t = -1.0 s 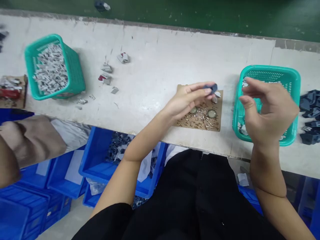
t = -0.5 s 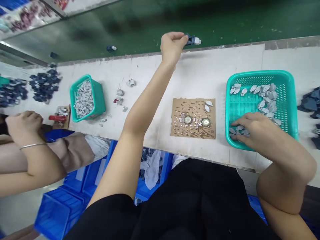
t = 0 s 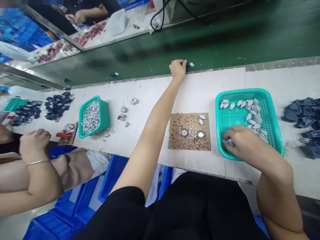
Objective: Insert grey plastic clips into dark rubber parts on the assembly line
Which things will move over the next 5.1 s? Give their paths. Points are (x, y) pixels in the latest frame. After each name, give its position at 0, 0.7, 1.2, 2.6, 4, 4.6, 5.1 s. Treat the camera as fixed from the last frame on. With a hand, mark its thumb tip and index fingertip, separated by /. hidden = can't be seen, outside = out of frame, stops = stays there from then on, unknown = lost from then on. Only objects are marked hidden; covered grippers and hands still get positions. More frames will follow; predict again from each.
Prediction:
dark rubber part with grey clip: (190, 64) (99, 76) stops
dark rubber part: hidden hidden (137, 176) (152, 145) (184, 105) (186, 108) (188, 115)
grey plastic clip: hidden (227, 132) (221, 132) (210, 133) (200, 134) (201, 133) (204, 125)
left hand: (185, 60)/(185, 61) (111, 167)/(104, 164) (142, 173)/(137, 174) (160, 150)/(169, 129) (179, 105)/(187, 99) (184, 109)/(191, 102) (189, 116)/(194, 111)
right hand: (225, 142)/(226, 143) (228, 133)/(225, 133) (219, 133)/(218, 126) (207, 134)/(211, 126) (200, 130)/(199, 134) (202, 130)/(200, 134) (198, 124)/(199, 124)

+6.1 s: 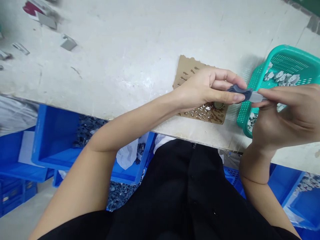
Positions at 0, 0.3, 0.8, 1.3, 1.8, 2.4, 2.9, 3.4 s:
dark rubber part: (241, 93) (238, 93) (231, 47) outside outside stops
grey plastic clip: (256, 97) (252, 97) (244, 40) outside outside stops
grey plastic clip: hidden hidden hidden hidden hidden (307, 92) (312, 100) (311, 101)
left hand: (247, 100)/(245, 91) (245, 99)/(243, 91) (221, 57)/(225, 49) outside outside (114, 140)/(115, 137) (123, 140)/(124, 138) (122, 148)/(125, 135)
right hand: (272, 90)/(255, 92) (268, 88)/(251, 93) (268, 100)/(260, 96) (238, 120)/(234, 120) (246, 119)/(233, 117) (304, 93)/(297, 83) (316, 107)/(295, 91) outside/(288, 91)

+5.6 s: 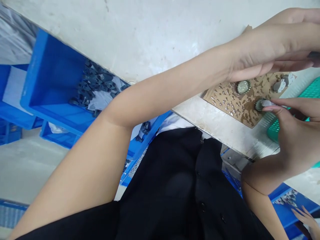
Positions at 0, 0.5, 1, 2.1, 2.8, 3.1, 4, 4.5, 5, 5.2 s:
dark rubber part: hidden hidden (315, 97) (308, 103) hidden outside hidden hidden hidden hidden
grey plastic clip: (266, 103) (266, 104) outside (318, 115) outside outside hidden hidden hidden hidden
right hand: (273, 99)/(268, 100) (278, 99)/(267, 101) outside outside (284, 120)/(279, 114) (265, 126)/(261, 122) (267, 130)/(261, 129) outside/(318, 84) (302, 93)/(293, 93) outside

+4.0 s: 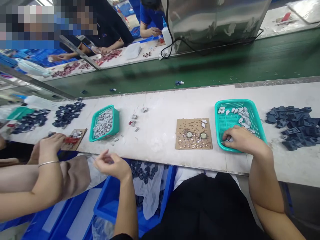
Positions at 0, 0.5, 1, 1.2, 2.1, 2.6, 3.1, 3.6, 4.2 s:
dark rubber part: hidden hidden hidden (137, 201) (180, 114) (188, 118) (179, 110) (184, 113) (191, 122)
grey plastic clip: hidden hidden hidden (223, 109) (206, 126) (203, 130) (201, 133) (202, 133) (206, 123)
left hand: (114, 154)/(110, 149) (146, 180)/(140, 179) unknown
right hand: (224, 142)/(224, 144) (224, 113)/(223, 109) (222, 116)/(221, 117) (221, 110)/(219, 109) (204, 127)/(207, 125) (205, 127)/(204, 129) (203, 129)/(203, 133) (203, 129)/(204, 133) (207, 121)/(202, 120)

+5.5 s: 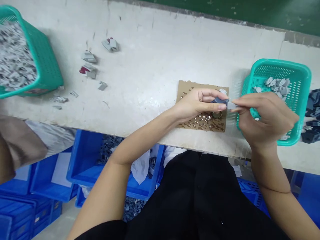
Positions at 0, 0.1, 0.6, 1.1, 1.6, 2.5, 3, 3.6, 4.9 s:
dark rubber part: (220, 103) (220, 95) (206, 38) (202, 6) outside outside outside outside hidden
grey plastic clip: (231, 105) (237, 97) (216, 39) (211, 6) outside outside outside outside hidden
dark rubber part: hidden hidden hidden hidden hidden (121, 170) (146, 138) (210, 55) (226, 101)
grey plastic clip: hidden hidden hidden hidden (246, 103) (296, 103) (276, 103) (222, 113) (240, 104)
left hand: (228, 108)/(227, 101) (225, 98)/(225, 93) (204, 39)/(202, 31) outside/(199, 4) (89, 111)/(75, 102) (128, 168)/(130, 171) unknown
right hand: (243, 99)/(230, 103) (243, 97)/(237, 92) (255, 95)/(261, 84) (252, 104)/(241, 105) (249, 104)/(243, 103) (307, 107)/(275, 98) (283, 106)/(259, 99) (229, 110)/(221, 113) (243, 104)/(237, 102)

